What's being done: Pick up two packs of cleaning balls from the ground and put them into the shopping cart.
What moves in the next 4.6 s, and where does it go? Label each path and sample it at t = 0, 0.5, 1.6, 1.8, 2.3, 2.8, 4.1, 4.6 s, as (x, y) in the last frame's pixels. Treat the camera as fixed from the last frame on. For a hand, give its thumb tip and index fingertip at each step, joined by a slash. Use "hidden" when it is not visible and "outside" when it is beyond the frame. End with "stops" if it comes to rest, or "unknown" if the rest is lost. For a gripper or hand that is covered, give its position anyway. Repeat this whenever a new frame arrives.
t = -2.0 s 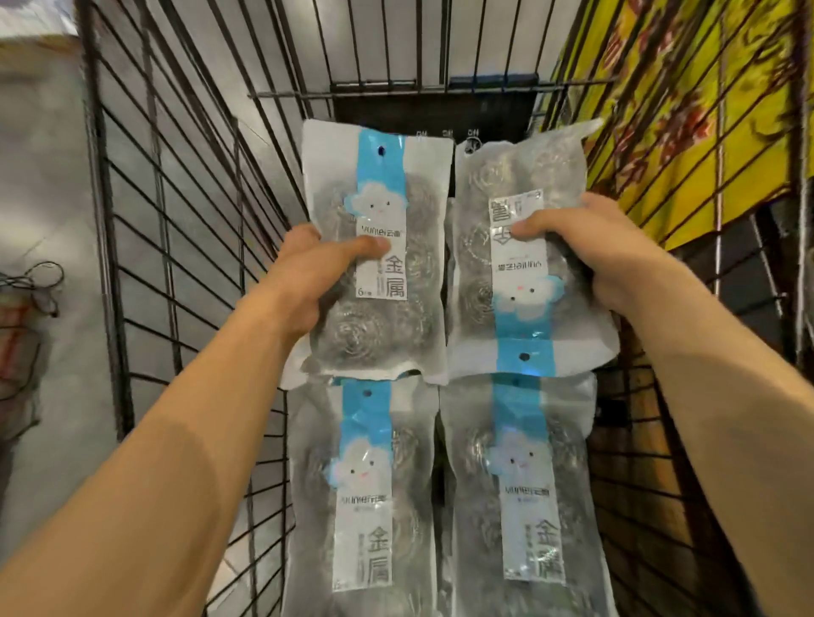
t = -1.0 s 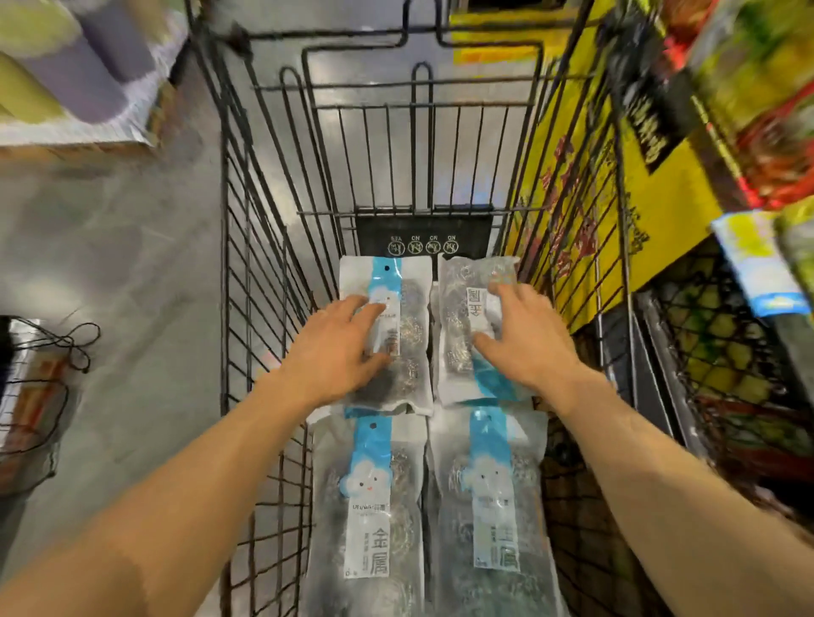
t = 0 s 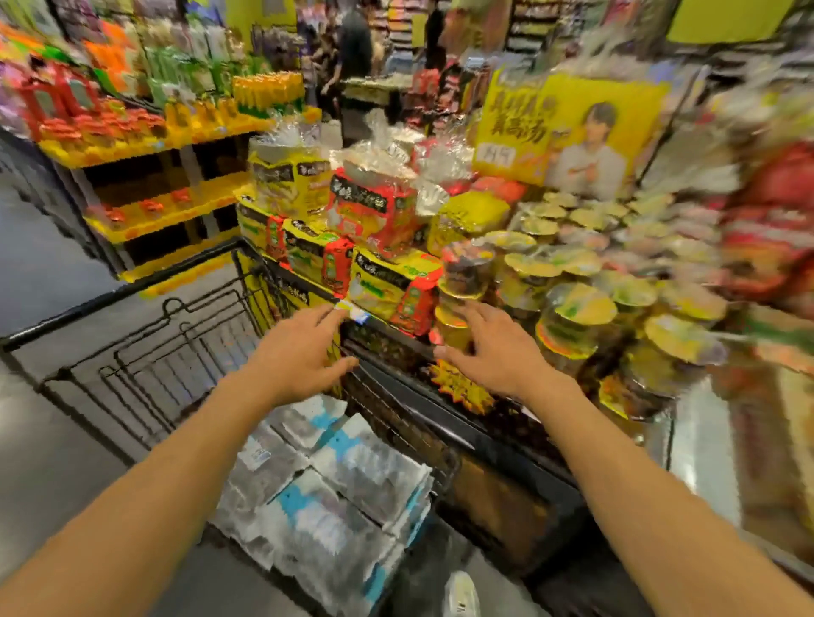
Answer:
left hand: (360, 356)/(349, 300) outside unknown
right hand: (430, 344)/(457, 306) outside unknown

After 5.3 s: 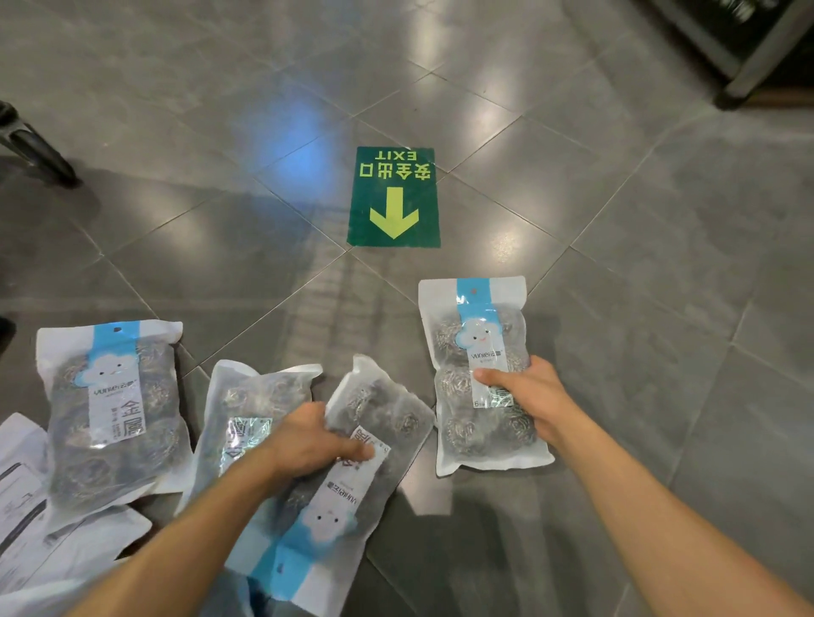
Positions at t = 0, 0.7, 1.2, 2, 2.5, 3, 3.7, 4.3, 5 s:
pack of steel cleaning balls: (340, 486) (317, 325) hidden hidden hidden hidden hidden hidden hidden
pack of steel cleaning balls: (485, 375) (491, 291) hidden hidden hidden hidden hidden hidden hidden
left hand: (376, 462)/(356, 447) (324, 294)/(313, 282) unknown
right hand: (471, 380)/(485, 364) (482, 297)/(491, 274) unknown

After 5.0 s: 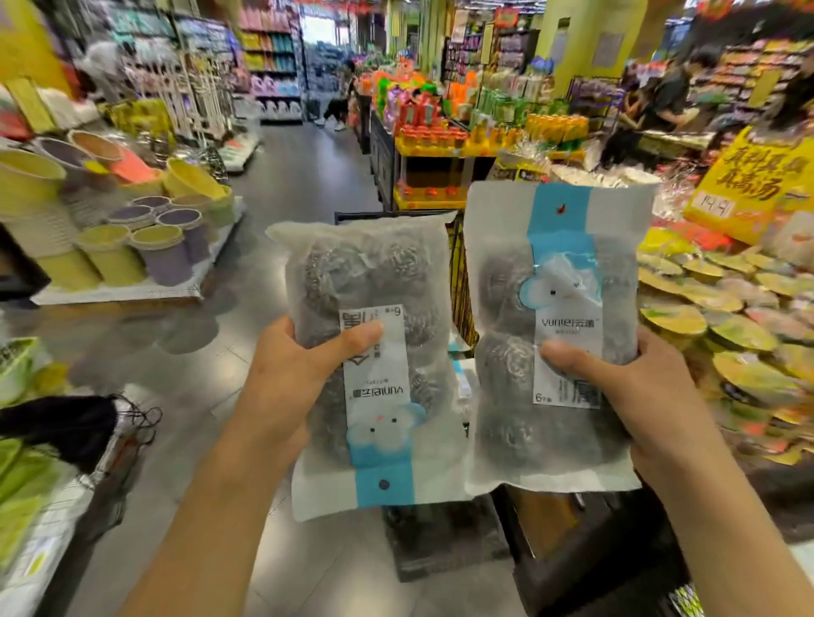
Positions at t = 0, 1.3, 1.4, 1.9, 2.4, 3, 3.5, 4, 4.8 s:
pack of steel cleaning balls: (375, 365) (414, 274) (415, 293) (418, 379) (416, 388) (418, 382) (418, 382) hidden hidden
pack of steel cleaning balls: (557, 338) (483, 270) (478, 287) (463, 368) (461, 380) (462, 377) (462, 377) hidden hidden
left hand: (376, 332)/(364, 314) (414, 261)/(402, 268) (414, 282)/(404, 284) (420, 366)/(412, 369) (418, 374)/(396, 371) (426, 338)/(415, 325) (490, 294)/(497, 273) (722, 496)/(788, 473) unknown
right hand: (545, 350)/(559, 318) (480, 275)/(486, 269) (474, 290)/(481, 286) (458, 368)/(465, 364) (457, 375)/(476, 366) (469, 331)/(471, 321) (534, 298)/(553, 287) (796, 565)/outside unknown

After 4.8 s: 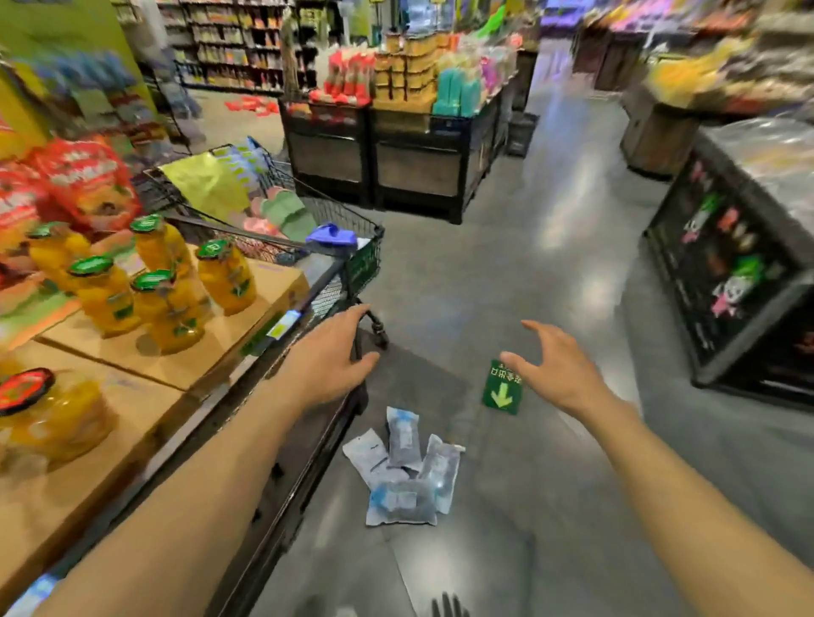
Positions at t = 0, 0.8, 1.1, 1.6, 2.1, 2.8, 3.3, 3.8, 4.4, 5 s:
pack of steel cleaning balls: (402, 501) (402, 501) (402, 501) (402, 501) (402, 500) (398, 497) (405, 402) (393, 233) (428, 167) (721, 298)
pack of steel cleaning balls: (440, 472) (440, 472) (440, 472) (440, 472) (440, 473) (443, 474) (470, 419) (523, 265) (595, 227) outside
left hand: (378, 353)/(365, 303) (419, 323)/(417, 307) (421, 386)/(419, 369) (418, 450)/(419, 435) (417, 488)/(414, 474) (409, 493)/(415, 480) (409, 395)/(409, 388) (401, 223)/(408, 218) (447, 168)/(458, 163) (751, 290)/(754, 280)
right hand: (500, 354)/(524, 322) (475, 329)/(495, 317) (460, 390)/(477, 378) (452, 452)/(469, 441) (441, 468)/(457, 466) (437, 473)/(441, 468) (465, 418)/(475, 409) (522, 259)/(534, 245) (600, 223)/(627, 206) outside

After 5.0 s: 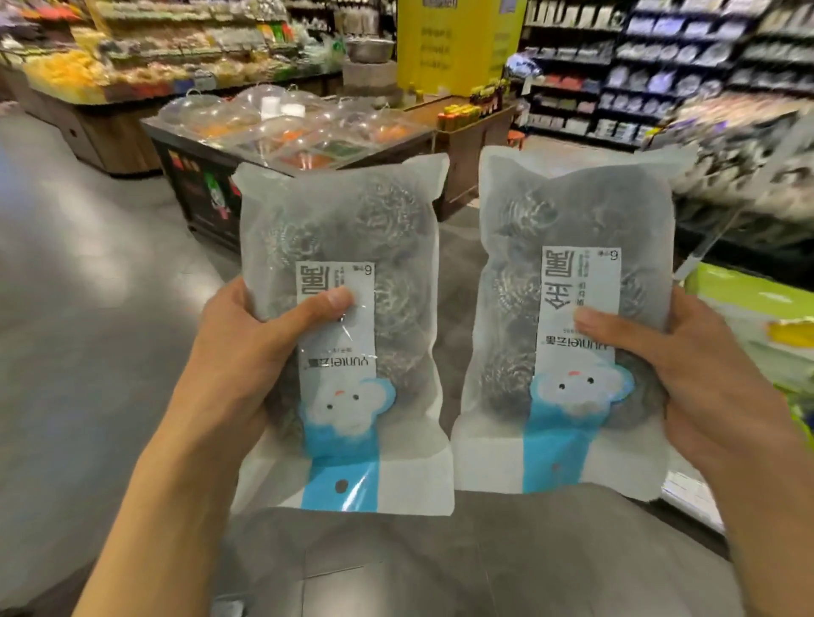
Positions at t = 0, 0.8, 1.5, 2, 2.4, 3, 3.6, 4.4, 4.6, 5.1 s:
pack of steel cleaning balls: (343, 337) outside hidden hidden hidden hidden hidden hidden hidden hidden
left hand: (347, 302)/(331, 279) outside unknown

